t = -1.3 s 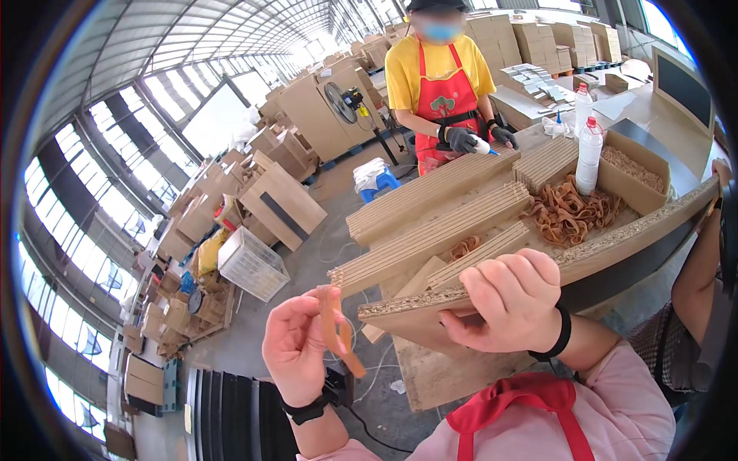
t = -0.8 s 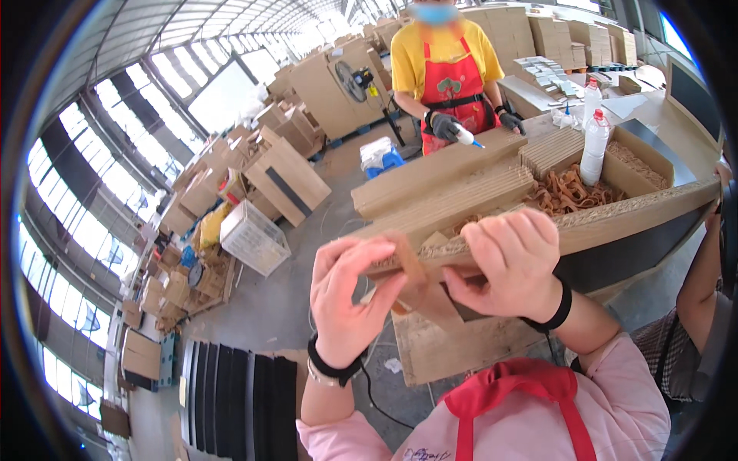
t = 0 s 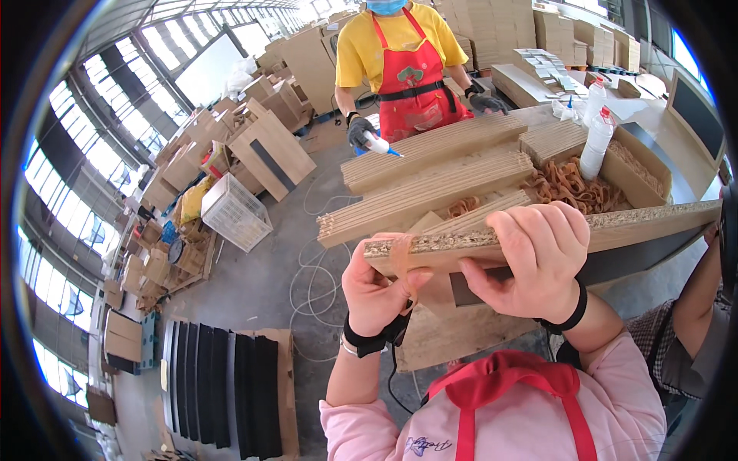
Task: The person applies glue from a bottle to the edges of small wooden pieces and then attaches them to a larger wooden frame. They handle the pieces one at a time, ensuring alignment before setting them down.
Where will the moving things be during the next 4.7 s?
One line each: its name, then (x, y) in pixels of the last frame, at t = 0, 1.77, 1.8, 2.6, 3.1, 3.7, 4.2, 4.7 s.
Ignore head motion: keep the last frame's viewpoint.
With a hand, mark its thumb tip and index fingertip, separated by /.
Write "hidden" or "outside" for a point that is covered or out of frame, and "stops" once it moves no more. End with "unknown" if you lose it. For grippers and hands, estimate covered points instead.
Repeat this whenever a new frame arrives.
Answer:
wooden frame with black panel: (594, 248) (567, 226) (568, 227) (586, 228) (607, 247) (580, 235) (532, 261) (572, 238)
orange rubber band: (400, 259) (385, 248) (383, 248) hidden hidden (356, 236) (371, 239) (338, 239)
left hand: (429, 275)/(402, 238) (396, 266)/(377, 234) (394, 267)/(377, 234) (377, 294)/(356, 280) (359, 289)/(342, 271) (381, 272)/(367, 262) (381, 273)/(369, 261) (362, 269)/(357, 257)
right hand: (478, 253)/(499, 218) (431, 238)/(431, 195) (424, 237)/(421, 193) (393, 257)/(361, 212) (368, 266)/(352, 218) (378, 248)/(357, 204) (381, 245)/(349, 212) (371, 241)/(360, 215)

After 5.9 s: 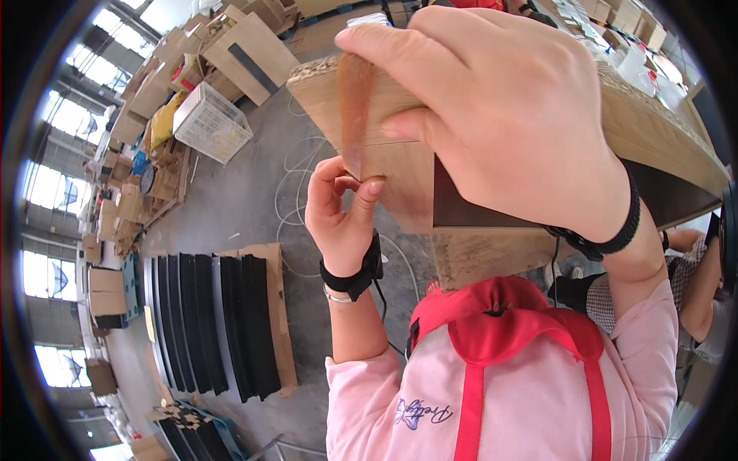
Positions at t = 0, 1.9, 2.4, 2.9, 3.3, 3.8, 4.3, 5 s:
wooden frame with black panel: (634, 173) (607, 222) (622, 236) (611, 192) (563, 184) (548, 192) (628, 193) hidden
orange rubber band: (354, 109) (477, 206) hidden hidden hidden hidden hidden hidden
left hand: (380, 178)/(355, 162) (425, 246)/(418, 242) (435, 243)/(428, 238) (437, 238)/(430, 233) (371, 253)/(365, 242) (401, 222)/(398, 212) (419, 221)/(415, 201) (383, 196)/(360, 191)

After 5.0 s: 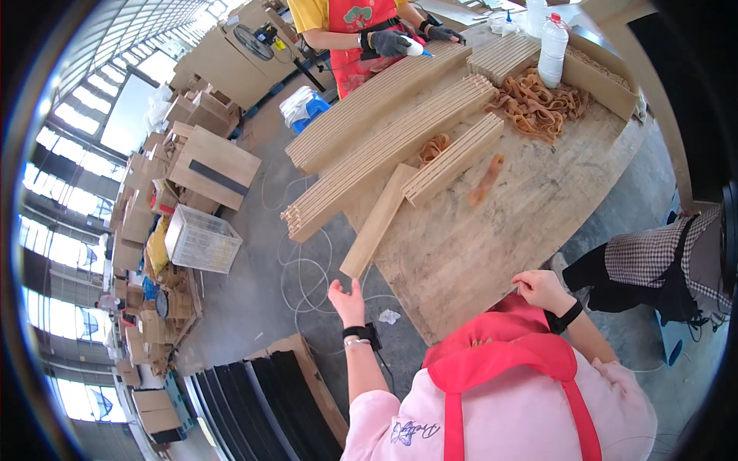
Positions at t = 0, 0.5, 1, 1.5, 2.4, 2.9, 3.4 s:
short flat wooden slat: (378, 221) (382, 220) (391, 223) (484, 197) (472, 188) stops
bunch of long grooved wooden slats: (390, 156) (390, 156) (390, 156) (390, 156) (402, 172) (408, 176) (399, 173)
left hand: (355, 280)/(335, 281) (354, 264)/(356, 264) (357, 298)/(357, 294) (436, 253)/(431, 254) (309, 221)/(315, 225) (314, 226)/(318, 227) (295, 233)/(302, 236)
right hand: (523, 284)/(518, 282) (520, 293)/(515, 290) (512, 253)/(506, 252) (533, 218)/(526, 219) (528, 231)/(523, 232) (519, 240)/(514, 241) (442, 150)/(436, 159)

